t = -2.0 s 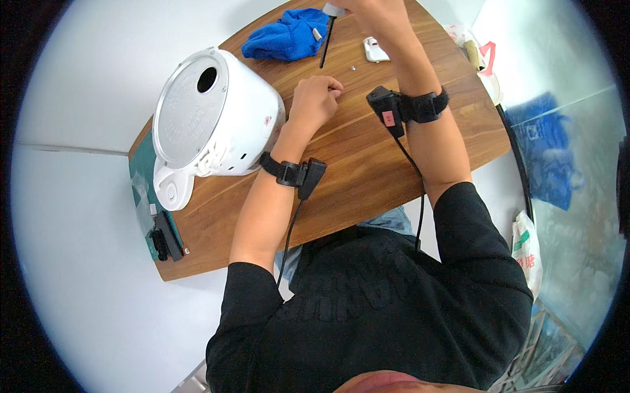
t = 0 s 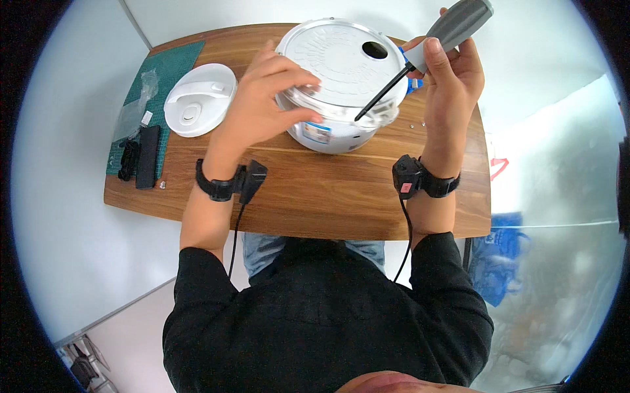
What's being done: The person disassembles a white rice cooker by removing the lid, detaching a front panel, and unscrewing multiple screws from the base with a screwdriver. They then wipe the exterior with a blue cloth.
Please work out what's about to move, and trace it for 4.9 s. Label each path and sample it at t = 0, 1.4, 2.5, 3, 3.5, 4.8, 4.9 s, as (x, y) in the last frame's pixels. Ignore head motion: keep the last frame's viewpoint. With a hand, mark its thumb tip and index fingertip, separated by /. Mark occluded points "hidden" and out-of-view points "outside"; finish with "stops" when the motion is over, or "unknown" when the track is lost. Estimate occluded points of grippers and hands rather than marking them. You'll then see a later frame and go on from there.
white rice cooker: (340, 84) (356, 84) (354, 89) stops
grey-handled screwdriver: (428, 51) (418, 55) (397, 51) (391, 48) (383, 68) (383, 49) (384, 49)
left hand: (318, 119)/(315, 86) (375, 131)/(363, 101) (373, 85)/(385, 82) (371, 86)/(377, 81) (372, 85)/(379, 83) (368, 90)/(382, 85) (367, 88)/(379, 85)
right hand: (425, 36)/(430, 21) (440, 27)/(458, 5) (403, 35)/(397, 5) (383, 35)/(382, 17) (375, 27)/(377, 5) (389, 30)/outside (386, 30)/outside

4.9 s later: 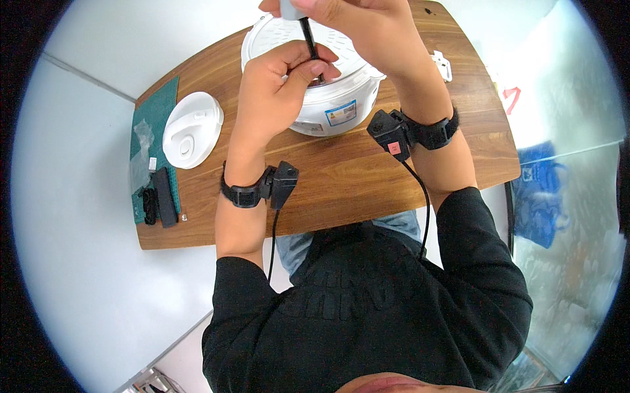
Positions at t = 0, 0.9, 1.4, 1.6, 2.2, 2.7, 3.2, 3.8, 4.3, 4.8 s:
grey-handled screwdriver: (302, 20) (311, 27) (321, 42) (321, 30) (313, 26) (316, 35) (390, 26) (435, 46) (431, 49) (433, 51)
left hand: (320, 63)/(333, 55) (320, 62)/(325, 54) (321, 65)/(326, 57) (326, 64)/(328, 56) (327, 72)/(319, 62) (319, 80)/(318, 58) (357, 87)/(357, 69) (398, 107)/(393, 98) (375, 92)/(380, 94) (377, 85)/(377, 88)
right hand: (286, 1)/outside outside (276, 3)/outside outside outside outside outside (441, 5)/outside (431, 10)/(438, 5) (431, 12)/(436, 4)

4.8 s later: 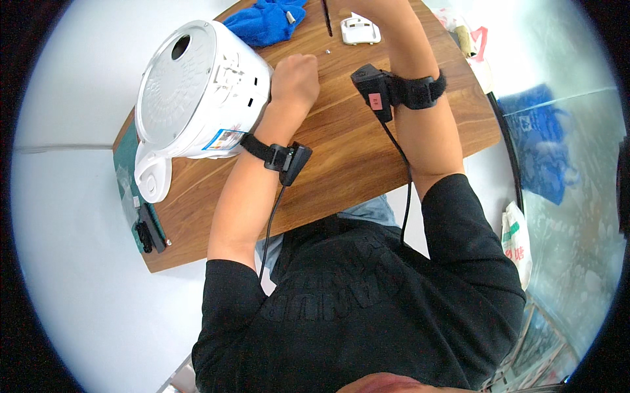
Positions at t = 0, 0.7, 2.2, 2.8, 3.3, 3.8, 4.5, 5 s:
white rice cooker: (202, 90) (202, 90) (218, 75) (222, 76) stops
grey-handled screwdriver: (327, 15) (298, 21) (180, 25) (177, 38) (150, 63) (162, 51) (166, 50) (174, 45)
left hand: (305, 69)/(307, 72) (226, 147)/(220, 139) (211, 77)/(218, 63) (213, 81)/(221, 66) (215, 82)/(222, 69) (212, 77)/(215, 62) (211, 74)/(220, 60) (218, 74)/(222, 57)
right hand: outside outside (137, 0)/outside (128, 20)/outside (113, 52)/(112, 8) (113, 45)/outside (115, 36)/outside (124, 36)/outside

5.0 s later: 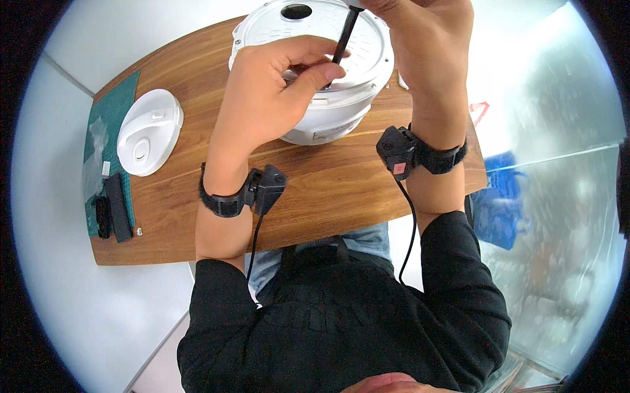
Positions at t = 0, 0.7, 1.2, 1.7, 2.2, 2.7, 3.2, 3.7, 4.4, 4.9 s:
grey-handled screwdriver: (350, 20) (346, 18) (343, 19) (348, 21) (350, 24) (347, 27) (412, 53) (430, 57) (424, 60) (418, 60)
small silver screw: hidden hidden hidden hidden hidden (323, 81) (348, 105) hidden hidden hidden
left hand: (335, 68)/(341, 55) (336, 70)/(338, 62) (335, 68)/(339, 59) (337, 70)/(336, 59) (325, 77)/(320, 68) (312, 83)/(327, 55) (347, 108)/(363, 82) (371, 131)/(375, 130) (360, 108)/(360, 108) (369, 110)/(367, 111)
right hand: outside outside outside outside outside outside (465, 7)/outside (454, 24)/(458, 11) (451, 22)/(455, 10) (441, 22)/(445, 11)

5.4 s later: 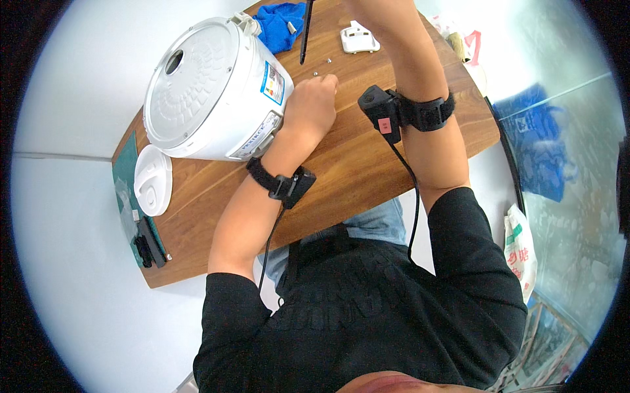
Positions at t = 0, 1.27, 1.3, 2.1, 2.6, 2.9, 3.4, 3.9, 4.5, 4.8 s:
white rice cooker: (217, 90) (211, 102) (210, 102) (206, 98) (208, 96) (207, 96) (207, 98) (205, 99) (201, 99) (197, 100)
grey-handled screwdriver: (307, 24) (194, 46) (189, 49) (193, 49) (183, 59) (183, 68) (181, 76) (179, 81) (173, 81) (155, 81)
left hand: (330, 92)/(330, 89) (223, 147)/(188, 118) (228, 147)/(192, 116) (222, 143)/(195, 112) (231, 135)/(210, 109) (232, 129)/(217, 103) stops
right hand: outside (165, 26)/outside (160, 30)/outside (157, 16)/outside (149, 12)/outside (150, 9)/outside (147, 13)/outside (137, 20)/outside (126, 54)/outside (126, 72)/(128, 12)

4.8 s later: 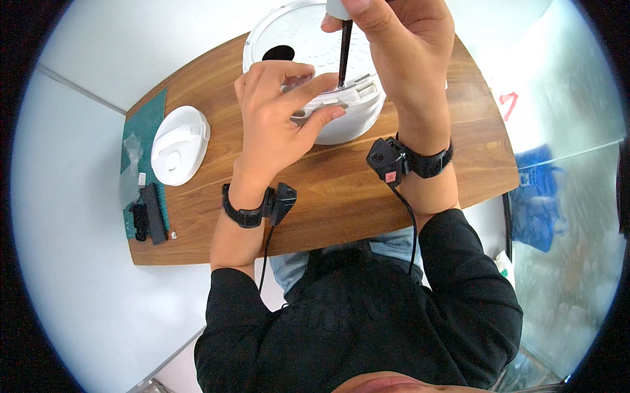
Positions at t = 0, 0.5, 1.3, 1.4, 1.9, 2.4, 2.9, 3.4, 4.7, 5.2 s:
grey-handled screwdriver: (346, 25) (342, 23) (341, 25) (336, 37) (336, 34) (344, 44) (347, 44) (344, 44) (361, 42) (388, 38)
small silver screw: (341, 87) (341, 87) (341, 87) (341, 87) (341, 87) (341, 87) (341, 87) hidden (337, 70) hidden
left hand: (340, 110)/(335, 82) (333, 64)/(349, 50) (338, 66)/(344, 58) (338, 67)/(341, 59) (343, 67)/(341, 64) (338, 63)/(348, 59) (340, 70)/(349, 63) (345, 83)/(353, 58) (346, 77)/(344, 55) (341, 106)/(348, 82)

